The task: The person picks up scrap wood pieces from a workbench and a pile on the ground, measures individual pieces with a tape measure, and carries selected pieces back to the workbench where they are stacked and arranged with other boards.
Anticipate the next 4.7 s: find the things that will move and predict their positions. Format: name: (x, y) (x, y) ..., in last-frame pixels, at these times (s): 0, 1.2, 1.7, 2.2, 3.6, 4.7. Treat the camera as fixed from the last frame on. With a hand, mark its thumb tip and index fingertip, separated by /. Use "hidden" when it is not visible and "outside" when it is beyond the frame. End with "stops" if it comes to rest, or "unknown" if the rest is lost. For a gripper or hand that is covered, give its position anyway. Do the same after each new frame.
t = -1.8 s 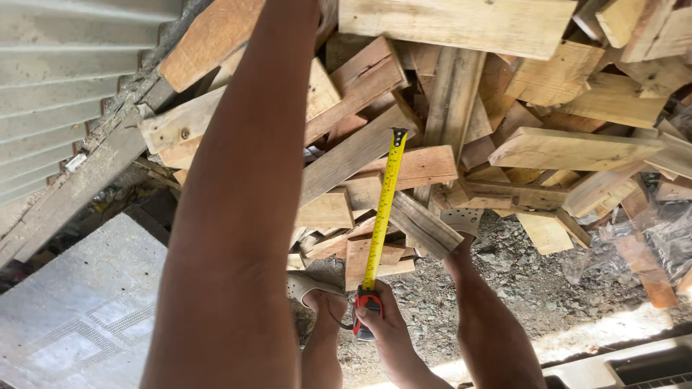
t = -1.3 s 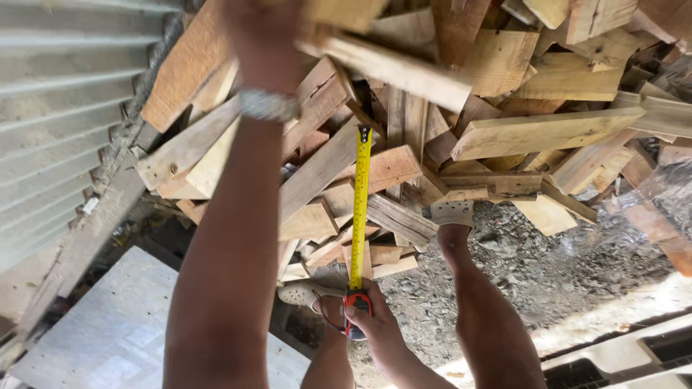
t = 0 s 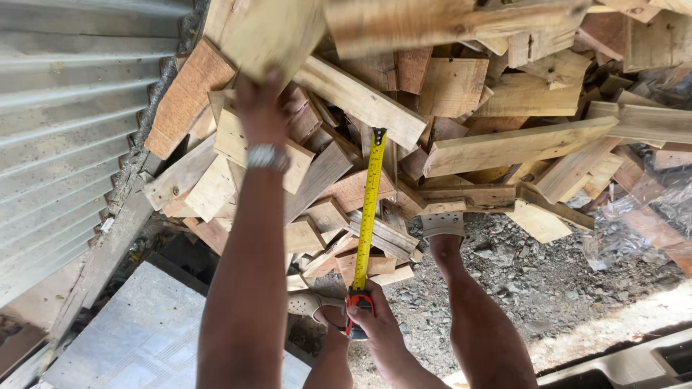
red tape measure: (359, 313) (348, 333) (356, 351) outside outside outside
short wood block with dark knot: (272, 32) (282, 135) (274, 164) outside outside outside
short yellowish wood block with nail holes: hidden (242, 169) (235, 187) outside outside outside
left hand: (273, 69)/(273, 73) (266, 113)/(229, 126) (275, 152)/(243, 146) outside outside outside
right hand: (351, 308)/(352, 286) (347, 324)/(348, 304) (355, 334)/(357, 313) outside outside outside

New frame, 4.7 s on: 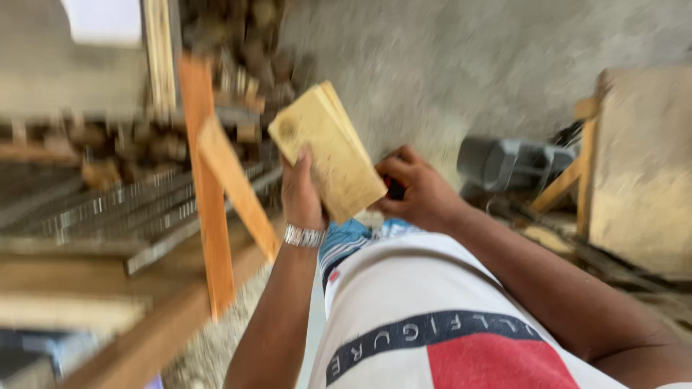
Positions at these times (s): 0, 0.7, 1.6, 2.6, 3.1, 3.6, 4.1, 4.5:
red tape measure: (391, 187) outside outside outside outside stops
short wood block with dark knot: (327, 153) outside outside hidden hidden hidden hidden hidden
short yellowish wood block with nail holes: (344, 119) outside hidden hidden hidden hidden hidden hidden
left hand: (300, 156)/(297, 137) outside outside unknown
right hand: (372, 213)/(371, 178) outside outside unknown

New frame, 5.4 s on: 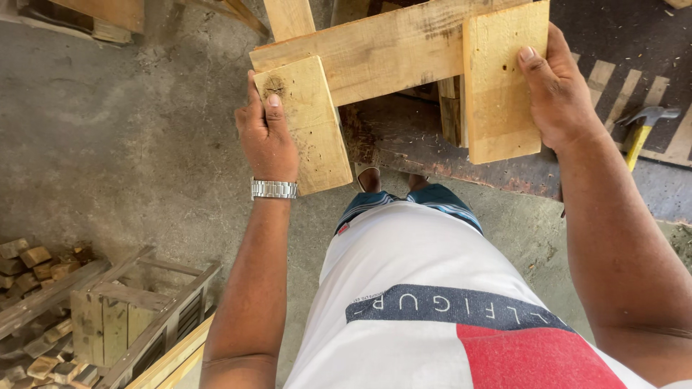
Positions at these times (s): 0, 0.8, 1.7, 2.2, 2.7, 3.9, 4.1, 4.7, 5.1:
short wood block with dark knot: (305, 126) (314, 117) (312, 127) (305, 134) (304, 133) (296, 155) (299, 155) stops
short yellowish wood block with nail holes: (505, 83) (510, 77) (505, 84) (500, 87) (497, 91) (325, 228) (323, 230) (328, 235) (329, 233)
left hand: (274, 97)/(250, 74) (286, 88)/(257, 61) (288, 97)/(271, 67) (281, 105)/(266, 74) (278, 106)/(274, 63) (290, 131)/(316, 94) (291, 127)/(316, 95) (298, 123)/(325, 95) (295, 126)/(323, 95)
right hand: (525, 51)/(525, 18) (530, 45)/(528, 19) (527, 53)/(519, 31) (523, 55)/(517, 29) (520, 58)/(516, 27) (313, 235)/(328, 224) (316, 227)/(328, 220) stops

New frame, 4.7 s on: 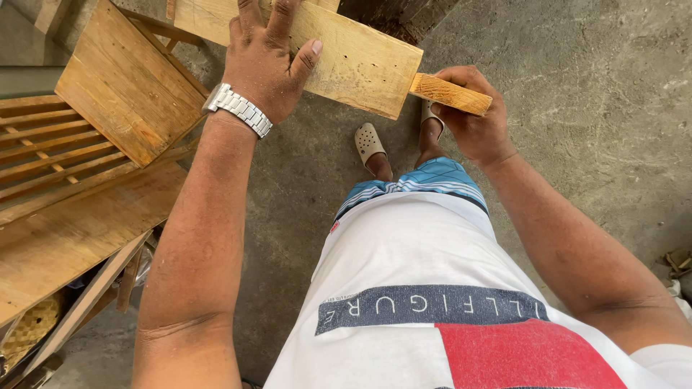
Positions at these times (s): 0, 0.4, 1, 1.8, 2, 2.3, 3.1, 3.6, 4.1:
short wood block with dark knot: (351, 63) (350, 62) (350, 63) (329, 73) (329, 81) (313, 105) (313, 95) (302, 111) (294, 169)
short yellowish wood block with nail holes: (451, 95) (450, 94) (449, 96) (462, 72) (500, 22) outside outside stops
left hand: (316, 47)/outside (317, 50)/outside (316, 57)/outside (301, 76)/outside (299, 85)/(232, 8) (287, 105)/(211, 40) (297, 97)/(206, 63) (280, 108)/(208, 105) (292, 159)/(267, 167)
right hand: (431, 106)/(436, 83) (429, 106)/(434, 83) (428, 108)/(432, 85) (456, 93)/(464, 60) (491, 48)/(508, 4) outside outside outside outside

